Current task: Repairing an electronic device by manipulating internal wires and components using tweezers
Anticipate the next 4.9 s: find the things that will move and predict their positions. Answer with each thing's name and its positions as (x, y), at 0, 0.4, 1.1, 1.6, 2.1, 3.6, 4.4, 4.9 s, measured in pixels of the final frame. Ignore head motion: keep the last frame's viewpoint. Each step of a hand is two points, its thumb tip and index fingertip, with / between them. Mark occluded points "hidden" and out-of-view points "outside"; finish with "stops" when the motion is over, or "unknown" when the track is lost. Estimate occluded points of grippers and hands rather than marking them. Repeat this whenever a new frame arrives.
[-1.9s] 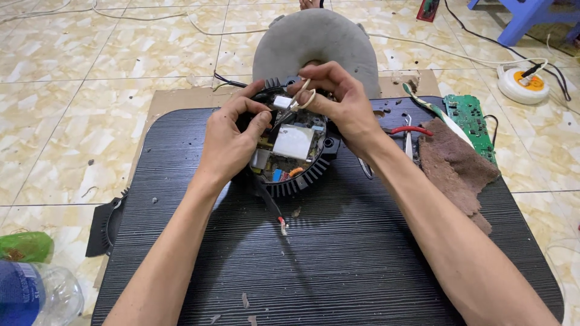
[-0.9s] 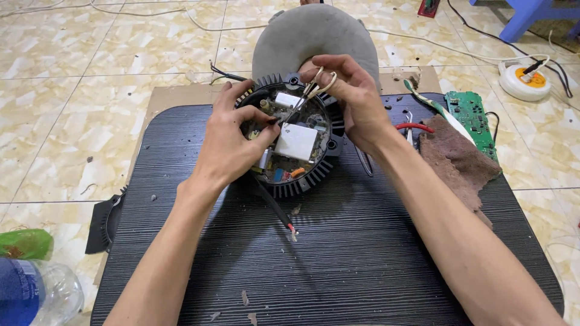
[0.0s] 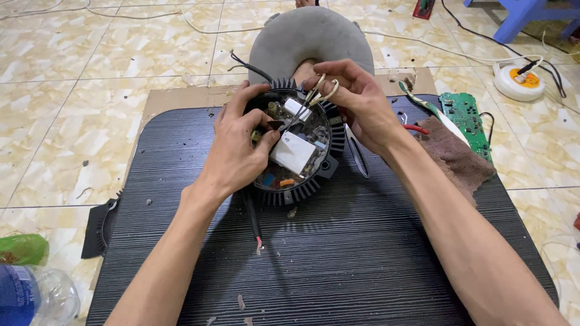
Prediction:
small scissors with cream loop handles: (307, 104) (298, 104) (295, 106) (292, 109) (295, 110) (296, 108) (293, 113) (289, 112)
right hand: (323, 88)/(316, 69) (308, 85)/(307, 70) (302, 87)/(300, 72) (295, 90)/(293, 74) (298, 93)/(298, 79) (288, 93)/(293, 77) (290, 100)/(294, 79) (288, 102)/(294, 83)

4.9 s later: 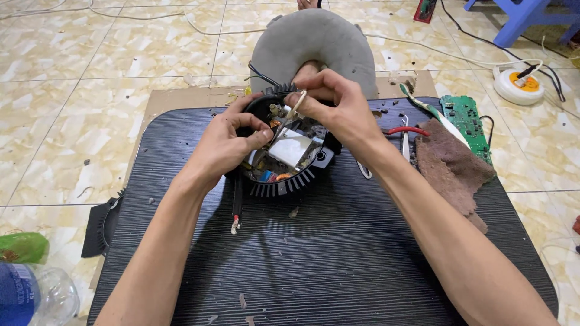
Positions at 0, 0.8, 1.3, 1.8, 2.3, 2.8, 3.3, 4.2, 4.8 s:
small scissors with cream loop handles: (291, 113) (294, 116) (296, 118) (364, 92) (350, 110) (362, 106) (368, 112) (381, 127) (381, 127)
small black scrap of insulation: hidden (260, 121) (230, 93) (136, 122) hidden hidden hidden hidden hidden
white slotted pry tool: (364, 169) (364, 169) (364, 169) (364, 169) (364, 169) (364, 169) (364, 169) (350, 136) hidden
left hand: (271, 137)/(276, 132) (270, 137)/(275, 134) (246, 109)/(248, 109) (134, 138)/(135, 135) (270, 137)/(249, 118) (253, 109)/(233, 98) (251, 112)/(238, 107) (251, 122)/(240, 113) (250, 128)/(242, 112)
right hand: (290, 103)/(296, 84) (289, 101)/(296, 84) (295, 103)/(301, 83) (380, 99)/(389, 80) (360, 109)/(355, 99) (346, 120)/(347, 117) (382, 97)/(395, 96) (346, 142)/(352, 132) (346, 124)/(338, 115)

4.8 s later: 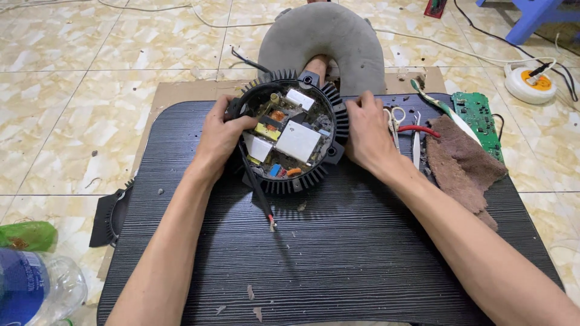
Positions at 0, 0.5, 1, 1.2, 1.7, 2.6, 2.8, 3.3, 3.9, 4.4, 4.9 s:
left hand: (258, 122)/(250, 106) (241, 113)/(250, 111) (262, 140)/(259, 102) (257, 142)/(256, 112) (255, 140)/(256, 120) (254, 137)/(254, 127) (259, 140)/(251, 125) (256, 140)/(254, 125) (258, 138)/(259, 99) (253, 139)/(254, 107) (252, 139)/(250, 122)
right hand: (355, 120)/(347, 111) (366, 91)/(359, 86) (329, 107)/(328, 115) (325, 110)/(321, 114) (326, 107)/(317, 115) (311, 117)/(315, 116) (316, 115)/(311, 123) (323, 107)/(316, 110) (328, 119)/(309, 113) (326, 115)/(316, 120) (360, 116)/(356, 104)

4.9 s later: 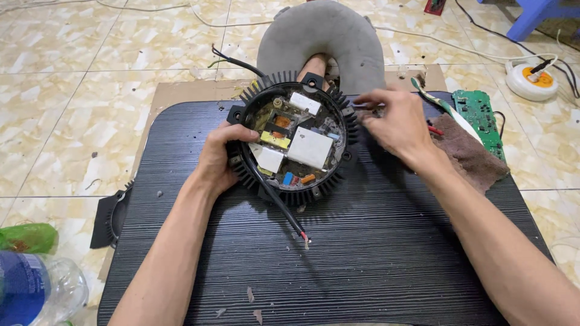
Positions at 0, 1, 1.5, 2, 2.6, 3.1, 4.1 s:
right hand: (360, 115)/(355, 104) (322, 112)/(311, 108) (326, 108)/(312, 114) (332, 117)/(312, 122) (331, 114)/(313, 114) (341, 121)/(315, 117) (339, 123)/(322, 120)

